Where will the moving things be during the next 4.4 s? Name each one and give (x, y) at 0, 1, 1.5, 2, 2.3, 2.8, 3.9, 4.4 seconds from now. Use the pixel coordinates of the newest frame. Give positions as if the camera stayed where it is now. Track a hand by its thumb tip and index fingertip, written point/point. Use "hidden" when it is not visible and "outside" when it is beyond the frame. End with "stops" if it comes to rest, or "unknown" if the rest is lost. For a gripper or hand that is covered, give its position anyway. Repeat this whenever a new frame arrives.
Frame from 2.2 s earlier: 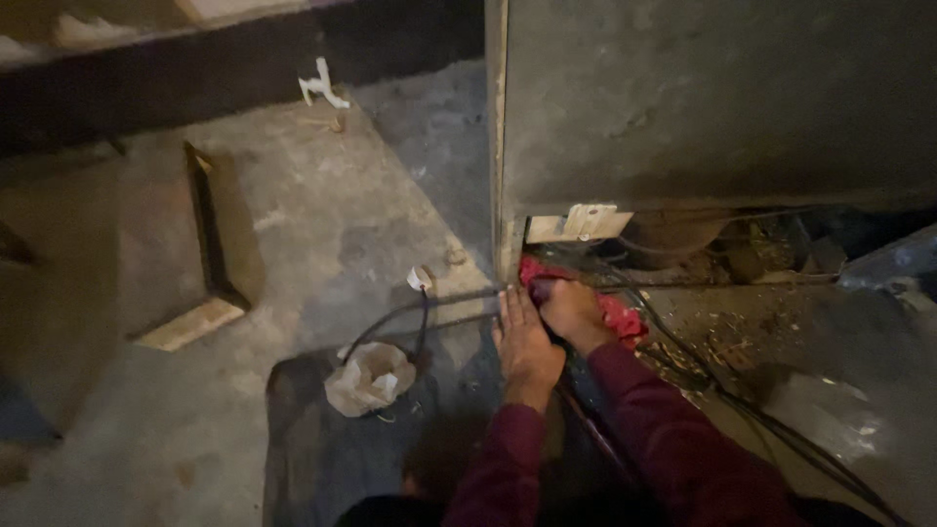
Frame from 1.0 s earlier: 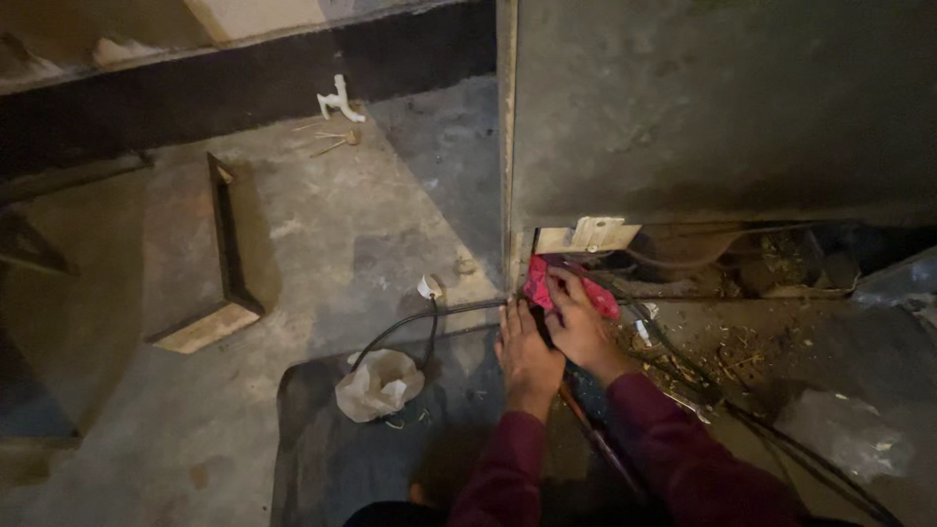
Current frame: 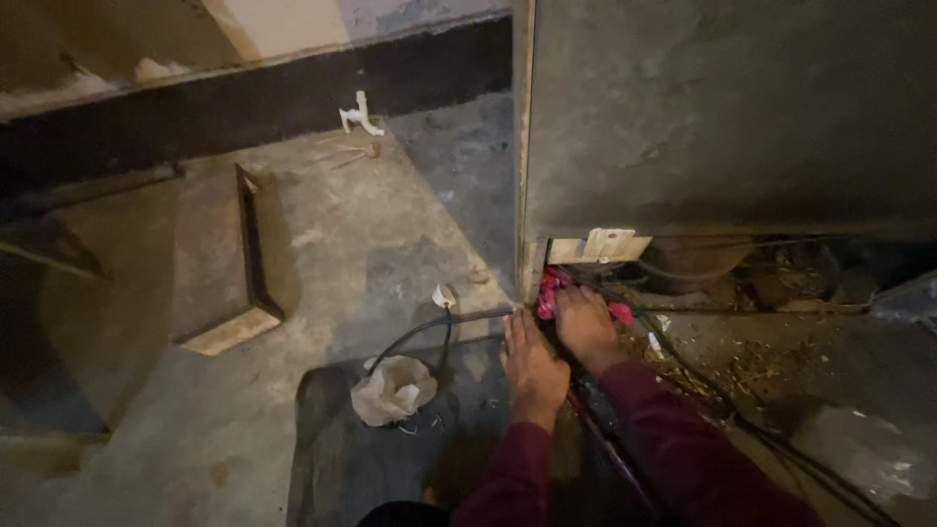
pink dotted cloth: (564, 293) (584, 304) (576, 294) (566, 300) (583, 326) (626, 398) (656, 400) (544, 413)
left hand: (555, 358)/(525, 308) (564, 373)/(535, 318) (570, 373)/(540, 322) (559, 368)/(519, 326) (570, 375)/(526, 328) (612, 396)/(605, 386) (491, 377)/(488, 355) (461, 403)/(457, 368)
right hand: (558, 304)/(560, 291) (561, 326)/(570, 315) (579, 326)/(567, 316) (567, 332)/(553, 321) (603, 347)/(598, 346) (645, 390)/(644, 372) (826, 412)/(838, 406) (669, 440)/(689, 439)

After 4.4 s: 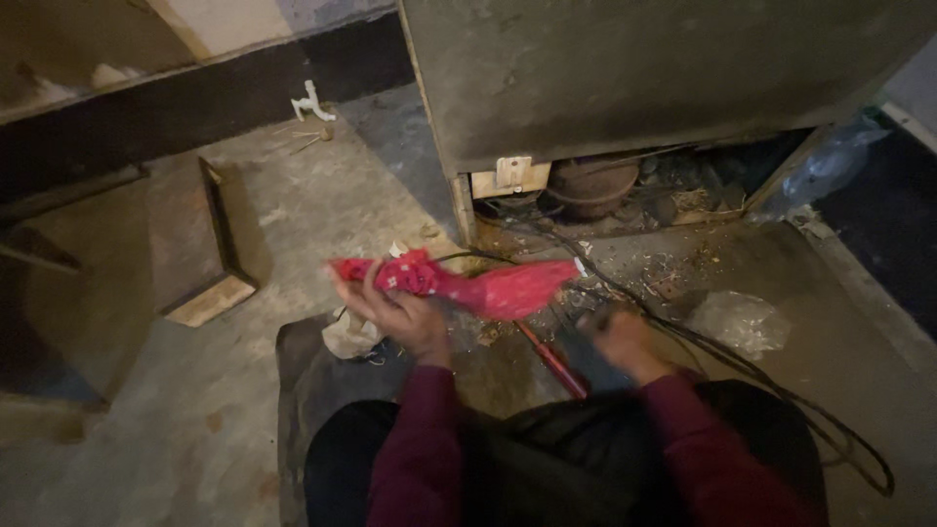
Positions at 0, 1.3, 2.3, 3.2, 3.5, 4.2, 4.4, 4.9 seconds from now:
pink dotted cloth: (454, 284) (456, 303) stops
red-handled screwdriver: (545, 354) (525, 316) (536, 285) (526, 286) (525, 283) (532, 282) (535, 273) (534, 275)
left hand: (386, 277)/(382, 254) (533, 333)/(521, 330) (539, 312)/(536, 274) (533, 305)/(525, 266) (532, 300)/(524, 264) (541, 286)/(528, 270) (541, 279)/(530, 264) (537, 238)/(543, 243)
right hand: (579, 324)/(599, 325) (568, 348)/(586, 338) (594, 287)/(600, 289) (592, 262)/(603, 271) (587, 248)/(598, 256) (584, 248)/(577, 263) (578, 247)/(572, 261) (579, 255)/(570, 261)

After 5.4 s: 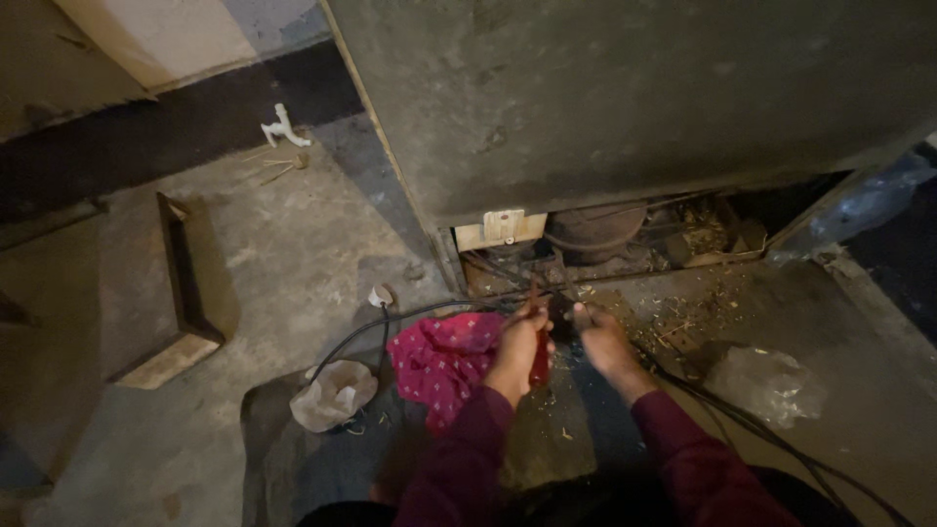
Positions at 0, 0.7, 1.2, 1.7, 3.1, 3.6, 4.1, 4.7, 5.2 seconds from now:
red-handled screwdriver: (536, 331) (536, 331) (535, 325) (537, 329) (540, 330) (541, 330) (553, 330) (571, 320) (572, 322)
metal wrench: hidden hidden hidden (567, 292) (569, 276) (567, 276) (565, 305) (583, 322) hidden
left hand: (543, 316)/(546, 311) (556, 325)/(552, 311) (557, 333)/(552, 312) (556, 341)/(549, 308) (557, 336)/(546, 306) (555, 317)/(545, 292) (555, 320)/(544, 297) (565, 340)/(558, 314) (571, 336)/(569, 315)
right hand: (578, 302)/(575, 309) (584, 292)/(591, 316) (576, 285)/(583, 291) (568, 298)/(566, 302) (571, 282)/(581, 305) (568, 288)/(571, 296) (569, 313)/(554, 326) (564, 344)/(581, 338) (574, 316)/(565, 324)

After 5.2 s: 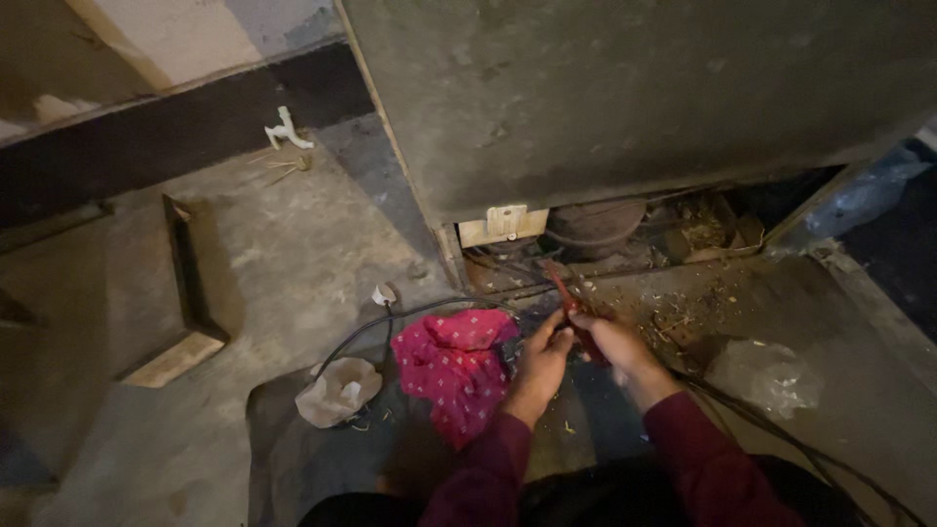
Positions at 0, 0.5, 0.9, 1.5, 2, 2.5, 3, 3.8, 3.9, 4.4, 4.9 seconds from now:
left hand: (572, 329)/(570, 309) (593, 334)/(578, 306) (596, 344)/(580, 311) (592, 340)/(582, 317) (585, 330)/(589, 331) (596, 326)/(579, 304) (601, 319)/(586, 299) (564, 315)/(576, 319) (565, 317)/(578, 321) (576, 319)/(583, 301) (590, 320)/(582, 294)
right hand: (575, 309)/(567, 317) (578, 308)/(571, 315) (579, 308)/(571, 314) (576, 309)/(567, 313) (586, 310)/(576, 321) (584, 308)/(574, 320) (580, 304)/(573, 308) (581, 316)/(572, 325) (580, 319)/(569, 332) (579, 314)/(585, 299) (577, 303)/(577, 301)

